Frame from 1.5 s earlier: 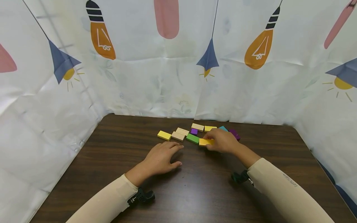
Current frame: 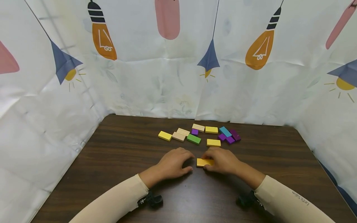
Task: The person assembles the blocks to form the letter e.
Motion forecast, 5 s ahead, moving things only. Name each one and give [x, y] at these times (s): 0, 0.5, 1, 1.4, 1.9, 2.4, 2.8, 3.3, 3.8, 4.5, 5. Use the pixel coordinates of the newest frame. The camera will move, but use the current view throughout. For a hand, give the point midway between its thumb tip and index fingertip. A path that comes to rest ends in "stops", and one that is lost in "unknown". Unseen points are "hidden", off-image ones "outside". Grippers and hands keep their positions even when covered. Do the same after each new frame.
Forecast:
short yellow block: [214, 142] [214, 142] [214, 142] [214, 142] [213, 143] [213, 142] [217, 145] [223, 152] [227, 160] [227, 165] [228, 165]
left hand: [186, 165] [189, 166] [192, 166] stops
right hand: [195, 165] [196, 166] [200, 155] [203, 147] [203, 144] [203, 144] [208, 147] [214, 154] [218, 162] [217, 168] [217, 168]

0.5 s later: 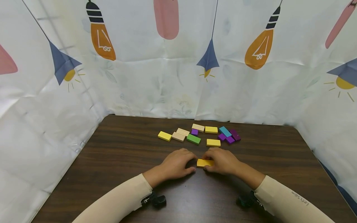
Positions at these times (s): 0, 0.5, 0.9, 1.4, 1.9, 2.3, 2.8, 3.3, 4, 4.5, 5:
short yellow block: [214, 142] [214, 142] [214, 142] [213, 143] [213, 142] [217, 145] [223, 151] [227, 160] [227, 165] stops
right hand: [196, 166] [200, 155] [203, 147] [203, 144] [203, 144] [208, 147] [214, 154] [217, 162] [217, 167] stops

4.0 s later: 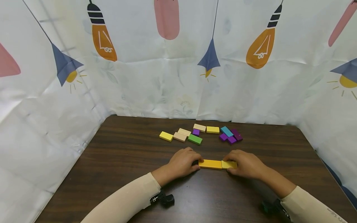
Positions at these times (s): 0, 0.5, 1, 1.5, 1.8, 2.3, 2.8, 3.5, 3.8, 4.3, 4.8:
dark purple rectangular block: [237, 135] [237, 135] [237, 135] [237, 135] [237, 135] [236, 134] [237, 134] [240, 142] [240, 146] [238, 152] [237, 154]
right hand: [219, 168] [218, 168] [218, 167] [225, 148] [230, 139] [229, 136] [229, 136] [232, 143] [232, 147] [230, 154] [228, 155]

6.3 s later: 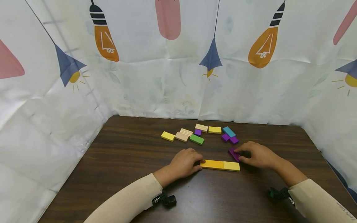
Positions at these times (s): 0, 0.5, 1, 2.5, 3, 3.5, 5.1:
blue block: [229, 132] [229, 132] [229, 132] [229, 130] hidden hidden [220, 145]
right hand: [230, 157] [231, 147] [228, 135] [223, 131] unknown

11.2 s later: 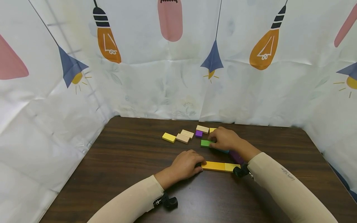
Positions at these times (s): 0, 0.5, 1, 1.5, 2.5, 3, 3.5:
right hand: [201, 144] [209, 144] [217, 159] [219, 171] [219, 176] stops

